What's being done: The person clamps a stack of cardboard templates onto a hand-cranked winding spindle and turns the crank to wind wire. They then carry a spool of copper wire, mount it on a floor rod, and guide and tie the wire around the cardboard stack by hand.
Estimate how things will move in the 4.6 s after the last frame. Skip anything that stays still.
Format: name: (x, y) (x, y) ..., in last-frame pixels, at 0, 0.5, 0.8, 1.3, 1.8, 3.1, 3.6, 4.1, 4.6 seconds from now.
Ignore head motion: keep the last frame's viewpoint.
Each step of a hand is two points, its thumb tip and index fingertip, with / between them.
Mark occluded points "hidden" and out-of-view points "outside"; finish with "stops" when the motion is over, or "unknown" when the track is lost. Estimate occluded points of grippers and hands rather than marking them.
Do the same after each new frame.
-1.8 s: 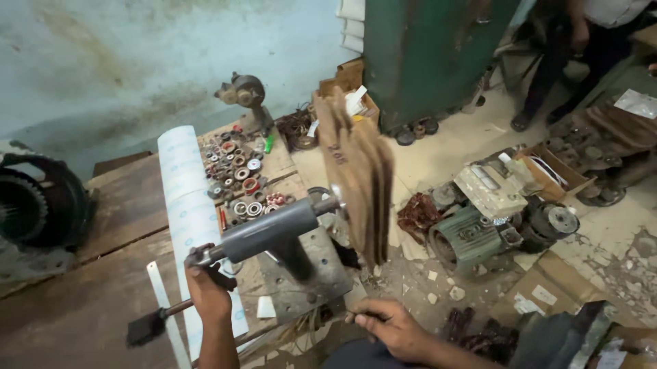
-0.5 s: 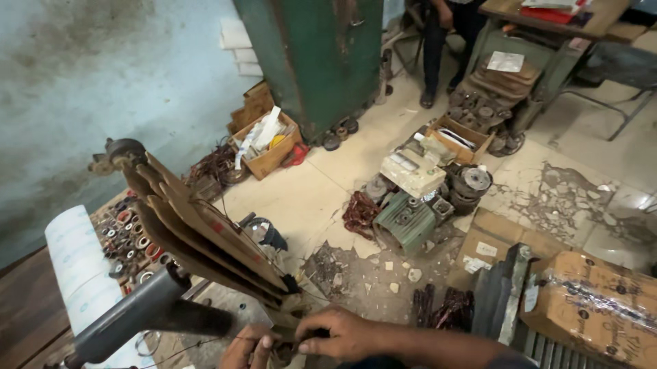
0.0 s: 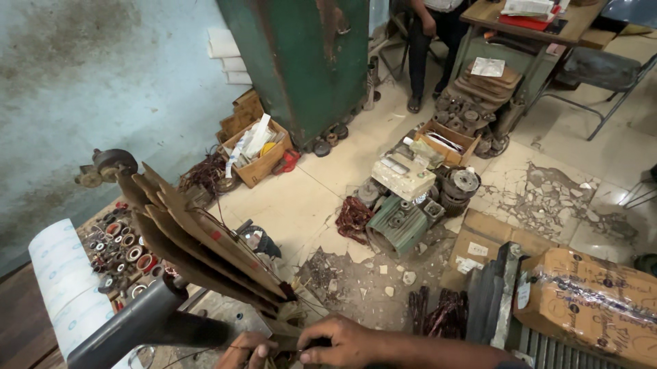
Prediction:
long copper winding wire: (296, 348) (290, 350) (290, 351) (283, 341) (300, 351) (300, 366) (301, 366) (289, 365) hidden
short piece of tie wire: (210, 348) (205, 350) (208, 350) (211, 345) (208, 332) (186, 366) (181, 358) (175, 353) (165, 353)
left hand: (265, 342)/(268, 345) (266, 345)/(269, 346) (268, 344)/(270, 346) (263, 340)/(265, 343) (256, 327)/(258, 328) (228, 357)/(231, 353) (228, 351)/(231, 350) (219, 345)/(221, 346) (208, 343)/(213, 340)
right hand: (306, 359)/(305, 352) (300, 360)/(299, 353) (298, 360)/(298, 352) (293, 347)/(292, 340) (312, 361)/(303, 342) outside outside outside (280, 365)/(277, 361)

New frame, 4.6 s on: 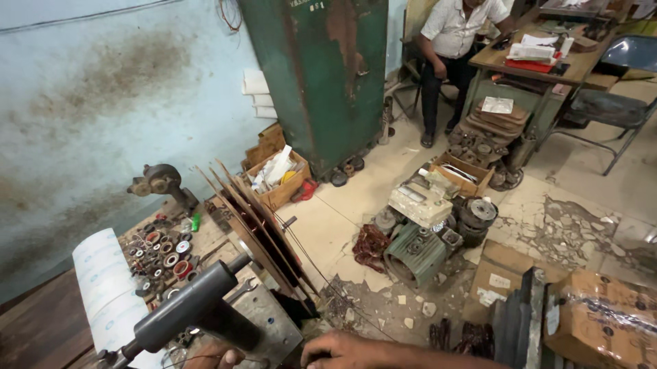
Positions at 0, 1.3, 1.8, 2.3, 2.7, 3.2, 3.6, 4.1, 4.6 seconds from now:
long copper winding wire: hidden hidden (313, 349) (305, 256) (290, 238) (293, 226) (287, 194) (304, 157) (318, 139)
short piece of tie wire: (195, 358) hidden (201, 321) (164, 351) outside (186, 361) (177, 317) (182, 308) hidden
left hand: (236, 350)/(240, 350) (236, 347)/(239, 350) (256, 314)/(253, 315) (256, 323)/(257, 326) (247, 348)/(251, 352) (246, 309)/(247, 316) (247, 304)/(244, 307) stops
right hand: outside/(307, 367) (312, 365)/(307, 363) (322, 355)/(313, 348) (295, 226)/(290, 207) (270, 202)/(264, 194) (278, 205)/(275, 206) (298, 194)/(290, 195) (313, 155)/(312, 151) (340, 128)/(332, 123)

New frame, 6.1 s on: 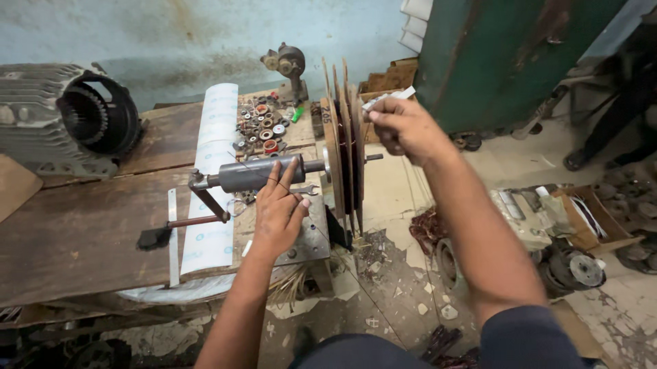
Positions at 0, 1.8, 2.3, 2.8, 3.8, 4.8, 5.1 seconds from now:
stack of cardboard templates: (346, 149) (357, 156) (355, 142) (346, 155) stops
long copper winding wire: (368, 115) (386, 115) (370, 107) (353, 111) (361, 223) (400, 249) (385, 265)
left hand: (306, 204)/(300, 205) outside outside (336, 115)/(349, 96) (351, 178)/(334, 162) (348, 164)/(342, 144) (352, 178)/(342, 154)
right hand: (373, 111)/(371, 118) (391, 108)/(397, 108) (374, 114)/(384, 106) (362, 111)/(376, 107) (366, 230)/(367, 232) (414, 266)/(412, 262) (393, 282)/(392, 277)

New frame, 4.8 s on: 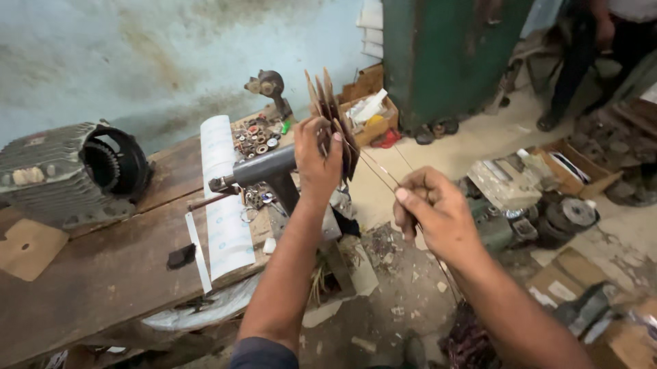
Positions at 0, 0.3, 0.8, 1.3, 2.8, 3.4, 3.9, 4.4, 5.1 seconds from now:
stack of cardboard templates: (334, 123) (336, 126) (337, 140) (341, 146) (333, 137) (332, 137) (332, 129) (335, 134) (331, 128)
long copper winding wire: (390, 186) (381, 199) (394, 243) (401, 255) (362, 207) (363, 208) (361, 190) (391, 256) (357, 186)
left hand: (335, 135)/(327, 120) (342, 146)/(330, 128) (341, 179)/(331, 157) (349, 196)/(342, 195) (355, 211)/(364, 218) (382, 224)/(389, 228) (357, 184)/(369, 165) (353, 173)/(366, 160) (353, 176)/(369, 155)
right hand: (404, 193)/(402, 193) (390, 209)/(389, 207) (407, 263)/(406, 259) (418, 281)/(417, 276) (365, 184)/(366, 187) (356, 182)/(358, 186) (359, 181)/(361, 185) (406, 276)/(407, 280) (359, 178)/(357, 191)

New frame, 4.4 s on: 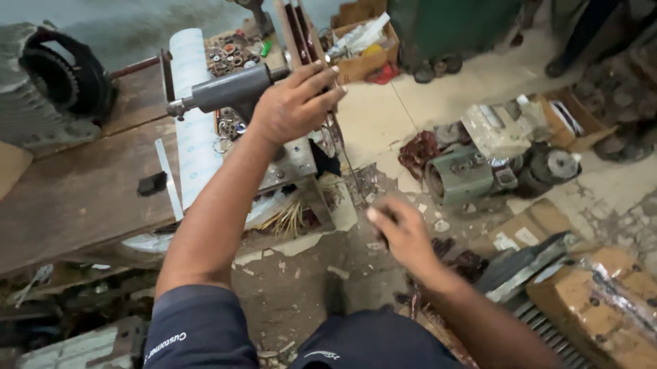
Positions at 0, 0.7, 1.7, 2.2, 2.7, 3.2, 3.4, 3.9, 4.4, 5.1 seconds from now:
stack of cardboard templates: (309, 56) (304, 48) (305, 48) (311, 60) (313, 61) (311, 58) (315, 61) (321, 63) (327, 67) (320, 69)
metal crank handle: (168, 82) (168, 82) (168, 82) (168, 82) (168, 82) (168, 82) (168, 82) (168, 82) (190, 123) (186, 140)
long copper winding wire: (361, 197) (333, 121) (333, 124) (342, 163) (341, 165) (333, 147) (335, 145) (331, 145) (340, 151) (349, 173)
left hand: (327, 105)/(342, 90) (327, 108)/(345, 85) (327, 101)/(345, 78) (324, 109)/(341, 75) (295, 6)/outside outside outside (142, 83)/(115, 72) (224, 156)/(202, 148) (211, 178)/(193, 181)
right hand: (373, 217)/(374, 221) (335, 112)/(333, 126) (335, 119)/(326, 128) (347, 170)/(341, 176) (344, 176)/(339, 175) (335, 152)/(332, 156) (337, 149)/(334, 153) (333, 153)/(328, 154) (341, 157)/(337, 160) (352, 182)/(348, 185)

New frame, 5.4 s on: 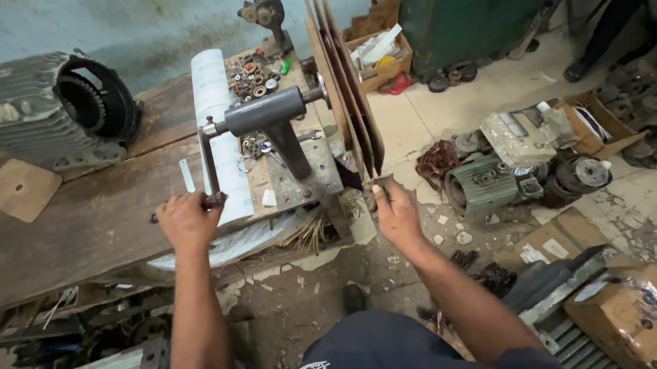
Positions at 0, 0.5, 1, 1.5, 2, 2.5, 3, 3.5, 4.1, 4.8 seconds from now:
stack of cardboard templates: (345, 92) (350, 86) (352, 72) (344, 74) (348, 78) (348, 74) (345, 75) (346, 75) (342, 84) (338, 77)
metal crank handle: (208, 167) (191, 146) (184, 116) stops
long copper winding wire: (374, 182) (371, 103) (392, 111) (391, 111) (393, 104) (386, 99) (388, 102) (389, 91) (379, 100) (371, 190)
left hand: (218, 201)/(206, 205) (174, 161)/(166, 170) (163, 98)/(150, 103) (170, 93)/(145, 53) outside outside outside outside outside outside
right hand: (377, 188)/(374, 190) (381, 121)/(383, 116) (350, 5)/(356, 6) outside outside outside outside outside (327, 4)/outside (377, 208)/(377, 196)

